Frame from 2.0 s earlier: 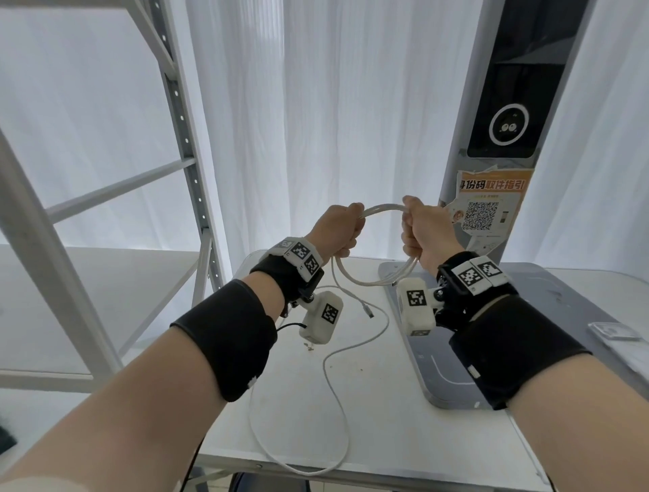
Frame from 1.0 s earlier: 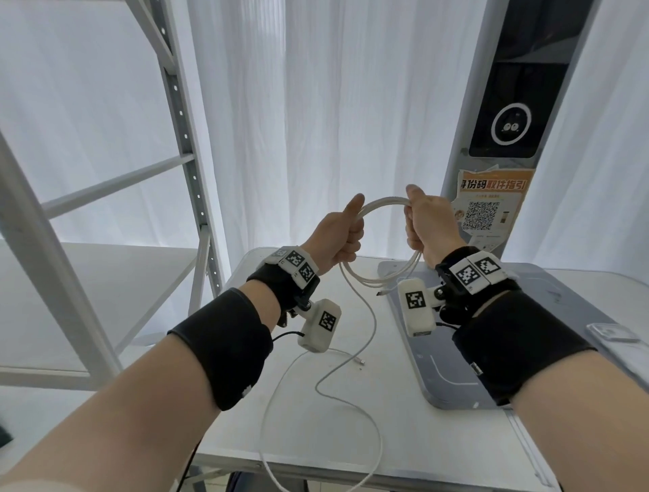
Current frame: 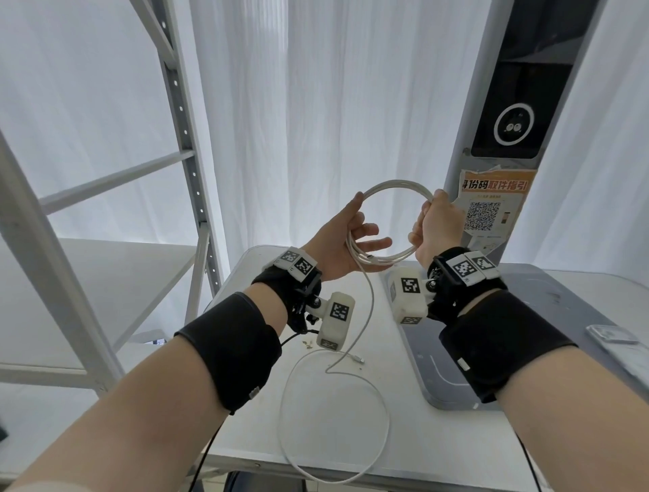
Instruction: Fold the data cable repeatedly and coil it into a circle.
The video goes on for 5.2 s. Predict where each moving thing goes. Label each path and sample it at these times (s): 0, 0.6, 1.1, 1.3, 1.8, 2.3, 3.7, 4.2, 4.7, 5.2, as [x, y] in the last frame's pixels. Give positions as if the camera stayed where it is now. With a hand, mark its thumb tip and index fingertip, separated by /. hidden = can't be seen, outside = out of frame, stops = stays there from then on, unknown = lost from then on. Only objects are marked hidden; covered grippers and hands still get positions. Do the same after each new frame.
white data cable: [390, 223] [386, 221] [382, 222] [378, 224] [378, 227] [367, 240] [363, 246] [366, 263] [370, 283] [374, 267]
left hand: [363, 194]/[351, 229] [371, 209]/[357, 226] [370, 206]/[353, 228] [363, 202]/[354, 226] [347, 184]/[334, 219] [333, 213]/[330, 223] [361, 214]/[368, 233] [357, 222]/[350, 235] [366, 245]/[364, 243] [370, 220]/[364, 236]
right hand: [437, 198]/[426, 210] [433, 206]/[423, 216] [425, 210]/[414, 220] [421, 213]/[412, 224] [416, 220]/[412, 233] [407, 198]/[402, 197] [351, 237]/[352, 253] [380, 198]/[373, 204] [359, 201]/[376, 247] [385, 195]/[387, 234]

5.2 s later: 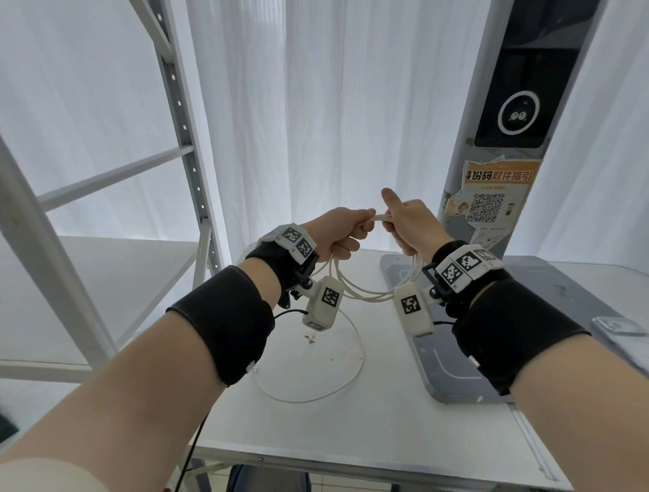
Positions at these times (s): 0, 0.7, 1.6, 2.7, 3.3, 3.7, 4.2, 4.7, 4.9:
white data cable: [375, 261] [374, 242] [372, 243] [369, 228] [376, 208] [376, 199] [391, 195] [372, 189] [374, 191]
left hand: [371, 213]/[365, 229] [354, 197]/[348, 217] [368, 189]/[356, 212] [355, 182]/[344, 203] [339, 165]/[346, 189] [350, 174]/[335, 189] [357, 192]/[356, 216] [335, 169]/[340, 200] [337, 168]/[337, 204]
right hand: [386, 187]/[388, 226] [393, 180]/[395, 212] [375, 184]/[386, 211] [393, 175]/[394, 192] [416, 185]/[419, 198] [416, 182]/[417, 194] [437, 184]/[429, 193] [428, 178]/[411, 200] [428, 182]/[410, 204]

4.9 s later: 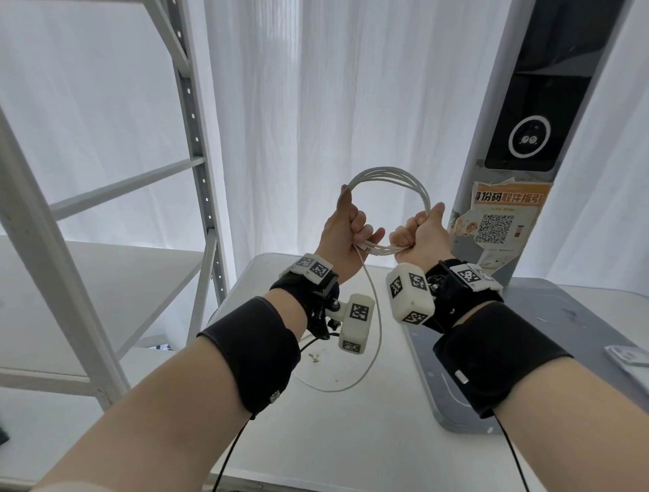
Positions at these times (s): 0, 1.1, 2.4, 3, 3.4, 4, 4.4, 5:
white data cable: [386, 211] [383, 212] [374, 235] [382, 268] [383, 262] [357, 241] [346, 249] [366, 258]
left hand: [350, 187]/[349, 223] [342, 186]/[344, 230] [361, 200]/[339, 229] [386, 226]/[359, 236] [355, 188]/[358, 231] [322, 200]/[330, 227] [316, 215]/[324, 231] [371, 231]/[377, 245]
right hand: [441, 203]/[422, 225] [437, 203]/[417, 226] [419, 218]/[410, 218] [369, 204]/[370, 219] [385, 202]/[383, 233] [344, 258]/[355, 262] [337, 268]/[345, 284] [363, 250]/[362, 265]

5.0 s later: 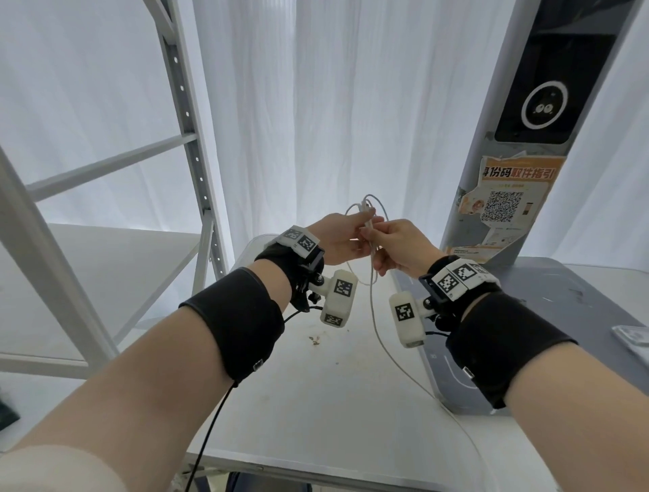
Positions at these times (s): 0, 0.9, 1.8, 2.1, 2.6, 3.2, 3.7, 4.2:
white data cable: [367, 238] [364, 253] [386, 249] [381, 252] [377, 263] [381, 226] [379, 223] [378, 244]
left hand: [372, 210]/[379, 225] [354, 214]/[355, 224] [375, 207]/[366, 229] [370, 202]/[364, 223] [380, 209]/[368, 228] [349, 188]/[344, 211] [346, 185]/[340, 208] [369, 187]/[355, 215]
right hand: [364, 231]/[363, 246] [394, 191]/[385, 190] [425, 181]/[408, 216] [407, 192]/[405, 229] [382, 204]/[398, 229] [427, 188]/[425, 211] [426, 189]/[419, 215] [404, 187]/[402, 212]

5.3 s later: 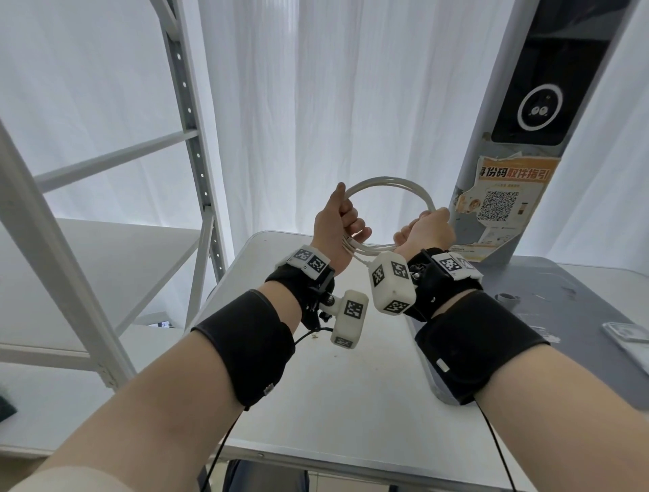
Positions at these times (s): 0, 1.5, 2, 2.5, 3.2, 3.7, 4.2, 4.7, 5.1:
white data cable: [387, 216] [350, 221] [346, 249] [362, 244] [367, 262] [377, 262] [374, 259] [398, 283] [403, 298]
left hand: [346, 186]/[343, 215] [317, 201]/[317, 212] [326, 219]/[320, 227] [336, 200]/[329, 205] [372, 201]/[368, 225] [370, 199]/[366, 229] [371, 197]/[365, 229] [398, 227]/[392, 254] [389, 256]/[388, 261]
right hand: [432, 219]/[416, 216] [345, 247]/[347, 252] [342, 251]/[348, 269] [366, 221]/[363, 236] [373, 211]/[375, 233] [383, 205]/[378, 233] [384, 198]/[382, 228] [409, 228]/[402, 254] [473, 264]/[473, 276]

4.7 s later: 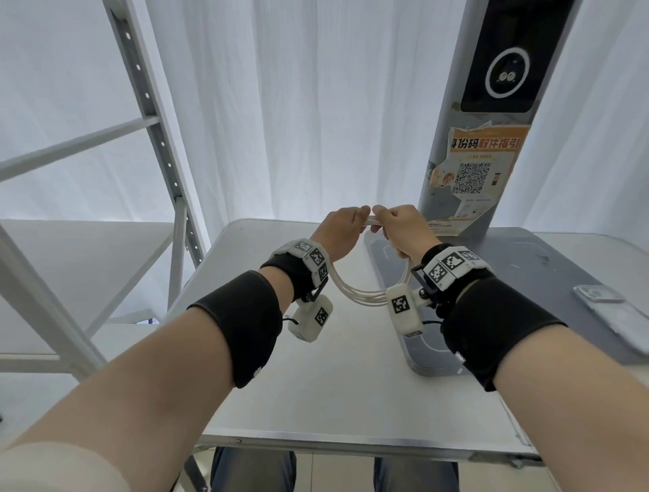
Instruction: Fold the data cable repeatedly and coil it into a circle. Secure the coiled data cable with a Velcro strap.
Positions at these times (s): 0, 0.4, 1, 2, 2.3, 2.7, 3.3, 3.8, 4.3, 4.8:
white data cable: [369, 261] [378, 276] [356, 265] [331, 250] [327, 256] [328, 255] [324, 254] [320, 252] [327, 262] [333, 268]
gray Velcro strap: hidden hidden [406, 240] [329, 233] [326, 240] [322, 235] [330, 241] [314, 238] [324, 248] [334, 251]
left hand: [365, 204]/[360, 232] [362, 235]/[362, 240] [338, 224]/[340, 244] [312, 214]/[319, 234] [316, 218]/[316, 237] [317, 218]/[319, 239] [306, 217]/[315, 239] [299, 215]/[305, 236] [319, 220]/[317, 240] [327, 225]/[325, 246]
right hand: [378, 205]/[372, 232] [446, 238]/[448, 249] [412, 243]/[405, 238] [335, 241]/[338, 232] [327, 240]/[329, 229] [326, 232]/[324, 233] [353, 227]/[357, 231] [341, 225]/[337, 222] [326, 227]/[324, 226] [332, 225]/[332, 220]

